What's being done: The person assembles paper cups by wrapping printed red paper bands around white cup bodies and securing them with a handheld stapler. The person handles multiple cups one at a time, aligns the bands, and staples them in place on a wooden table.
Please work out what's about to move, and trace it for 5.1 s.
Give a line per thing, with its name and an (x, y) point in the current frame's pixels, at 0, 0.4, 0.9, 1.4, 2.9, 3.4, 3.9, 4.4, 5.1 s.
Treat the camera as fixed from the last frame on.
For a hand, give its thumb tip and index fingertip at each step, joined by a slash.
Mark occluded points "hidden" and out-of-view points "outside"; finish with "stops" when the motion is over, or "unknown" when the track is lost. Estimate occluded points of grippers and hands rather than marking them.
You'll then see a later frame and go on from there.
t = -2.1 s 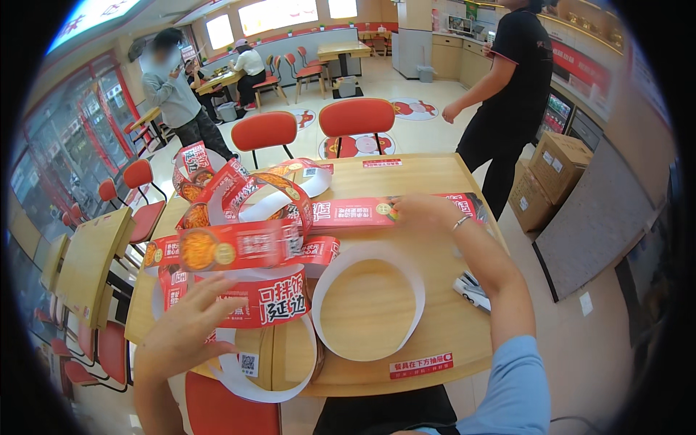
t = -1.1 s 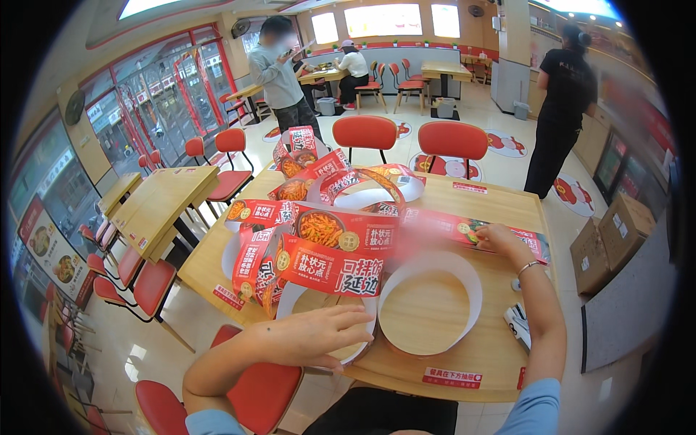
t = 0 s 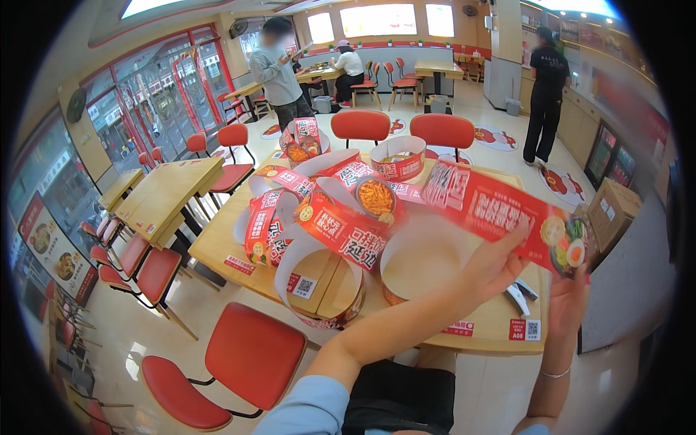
red printed paper band: (502, 215) (468, 309) (447, 338) (449, 324) (464, 330) (465, 330) (464, 329) (462, 331) (451, 332)
left hand: (516, 219)/(522, 210) (313, 212)/(319, 208) (397, 329)/(397, 321) (433, 337)/(433, 328) (459, 337)/(467, 308) (460, 334)/(469, 311) (459, 334)/(469, 310) (457, 329)/(466, 308) (448, 329)/(453, 322)
right hand: (580, 265)/(580, 241) (614, 307)/(609, 286) (477, 328)/(478, 317) (465, 351)/(485, 333) (470, 339)/(477, 341) (470, 337)/(478, 340) (469, 337)/(477, 339) (473, 332)/(477, 329) (461, 332)/(469, 324)

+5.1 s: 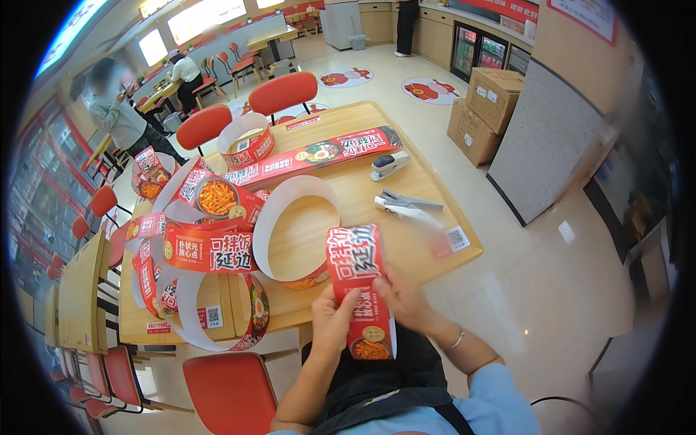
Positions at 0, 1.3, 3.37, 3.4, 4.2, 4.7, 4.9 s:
red printed paper band: (361, 290) (345, 303) (345, 308) (346, 309) (340, 316) (338, 316) (342, 311)
white handheld stapler: (409, 209) (400, 303) (385, 304) (385, 304) (369, 304) (369, 296) (371, 287)
left hand: (355, 289)/(358, 279) (341, 300)/(341, 292) (351, 303)/(346, 293) (350, 302)/(345, 291) (355, 304)/(345, 290) (354, 301)/(345, 286) (354, 291)/(346, 279)
right hand: (372, 285)/(377, 272) (421, 310)/(408, 281) (398, 308)/(397, 290) (397, 308)/(397, 290) (386, 311)/(383, 286) (386, 290)/(390, 284) (388, 280)/(394, 274)

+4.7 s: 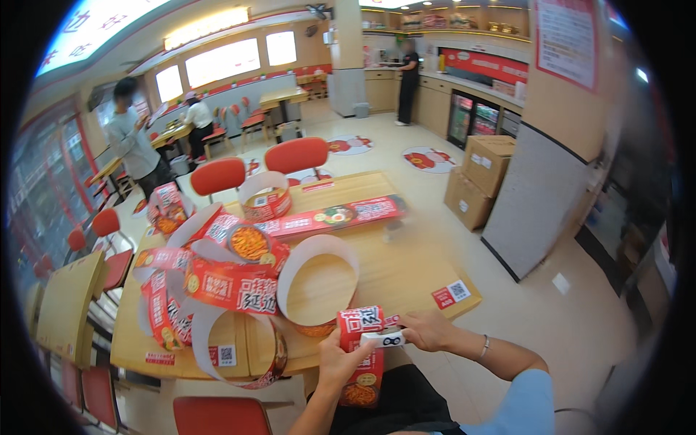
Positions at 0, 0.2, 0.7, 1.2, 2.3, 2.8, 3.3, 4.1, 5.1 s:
red printed paper band: (361, 355) (364, 350) (364, 348) (368, 345) (187, 247) (177, 244) stops
red printed paper band: hidden hidden hidden (327, 216) (327, 216) (327, 216) (327, 216) (322, 223) (419, 251)
white handheld stapler: (386, 339) (387, 332) (390, 327) (419, 317) (421, 269) stops
left hand: (375, 341)/(366, 330) (375, 333)/(367, 323) (374, 332)/(364, 317) (351, 318)/(365, 314) (163, 270)/(160, 263) (324, 329)/(326, 310) (269, 325)/(269, 321) (297, 347)/(299, 326) (432, 257)/(432, 240)
right hand: (401, 334)/(404, 329) (402, 326)/(406, 321) (402, 337)/(392, 301) (441, 317)/(432, 293) (447, 356)/(409, 370) (387, 355)/(357, 367) (359, 295)/(359, 297) (346, 228)/(344, 223) (511, 292)/(485, 270)

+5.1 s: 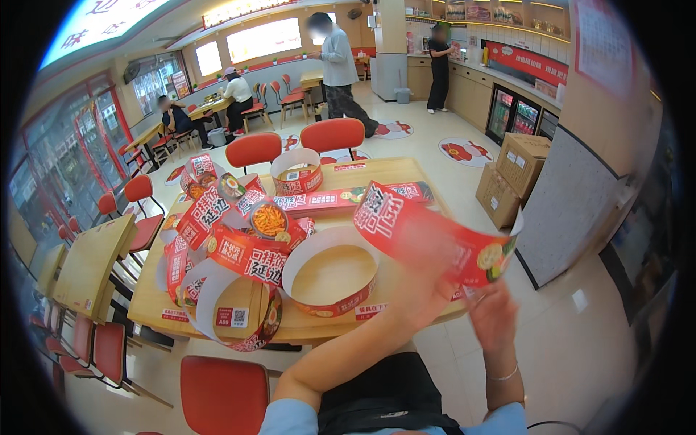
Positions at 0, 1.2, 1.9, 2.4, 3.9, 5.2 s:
red printed paper band: (433, 239) (373, 322) (409, 313) (395, 326) (372, 311) (373, 308)
left hand: (443, 246)/(446, 230) (351, 348)/(339, 342) (401, 346)/(389, 323) (380, 323)/(359, 284) (345, 292)/(368, 285) (374, 311)/(370, 287)
right hand: (516, 295)/(495, 268) (399, 279)/(401, 260) (419, 330)/(445, 298) (403, 336)/(420, 303) (384, 319)/(393, 315) (385, 314)/(395, 312)

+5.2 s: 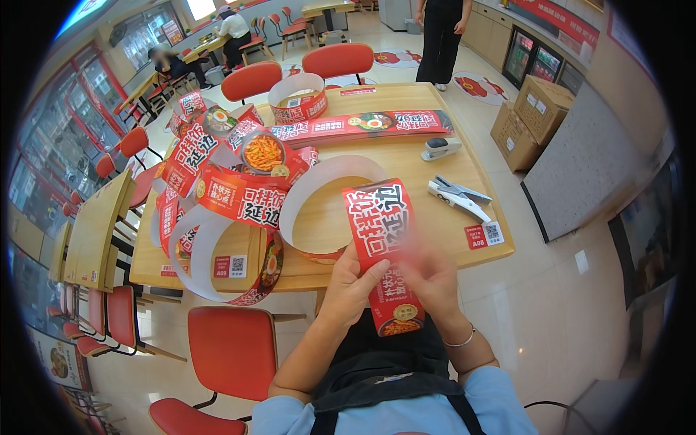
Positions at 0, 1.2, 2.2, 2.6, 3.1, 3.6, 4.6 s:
red printed paper band: (385, 257) (386, 257) (377, 265) (364, 266) (358, 263) (359, 259) (371, 269)
white handheld stapler: (459, 197) (459, 197) (446, 188) (474, 195) (434, 297) (430, 320) (417, 291)
left hand: (387, 263)/(383, 231) (386, 262)/(385, 234) (372, 263)/(372, 249) (350, 256)/(351, 246) (351, 244)/(354, 234) (356, 239)/(356, 234) (371, 266)/(368, 255)
right hand: (399, 265)/(411, 264) (403, 260)/(406, 244) (456, 206)/(458, 178) (476, 196)/(468, 184) (428, 309)/(413, 292) (426, 355)/(418, 319) (443, 299)/(431, 268)

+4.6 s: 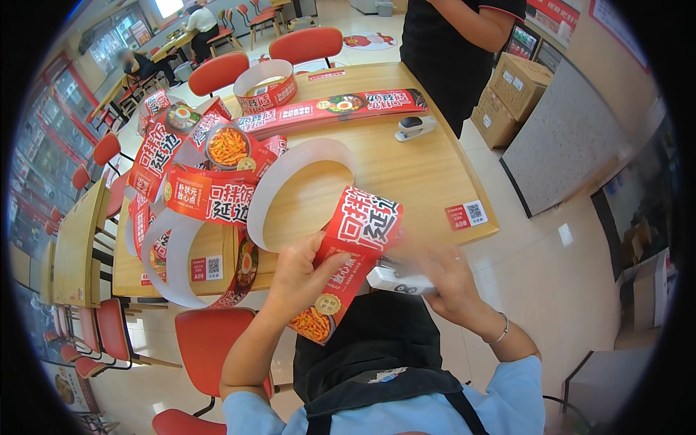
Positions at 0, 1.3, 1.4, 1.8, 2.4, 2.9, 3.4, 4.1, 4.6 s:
red printed paper band: (348, 261) (352, 263) (352, 261) (352, 261) (344, 253) (335, 256) (108, 58) (172, 153) (160, 157)
white handheld stapler: (400, 279) (392, 270) (392, 268) (389, 266) (378, 255) (434, 185) stops
left hand: (348, 257)/(343, 246) (354, 265)/(355, 244) (354, 263)/(355, 242) (353, 264)/(353, 242) (343, 251)/(346, 231) (338, 246)/(336, 222) (106, 54)/(109, 27) (136, 167)/(134, 150) (180, 270)/(168, 230)
right hand: (428, 285)/(413, 255) (400, 286)/(409, 257) (400, 284)/(409, 255) (397, 281)/(405, 255) (387, 278)/(390, 243) (441, 205)/(450, 185) (420, 143)/(422, 121) (354, 125)/(347, 100) (342, 121)/(347, 112)

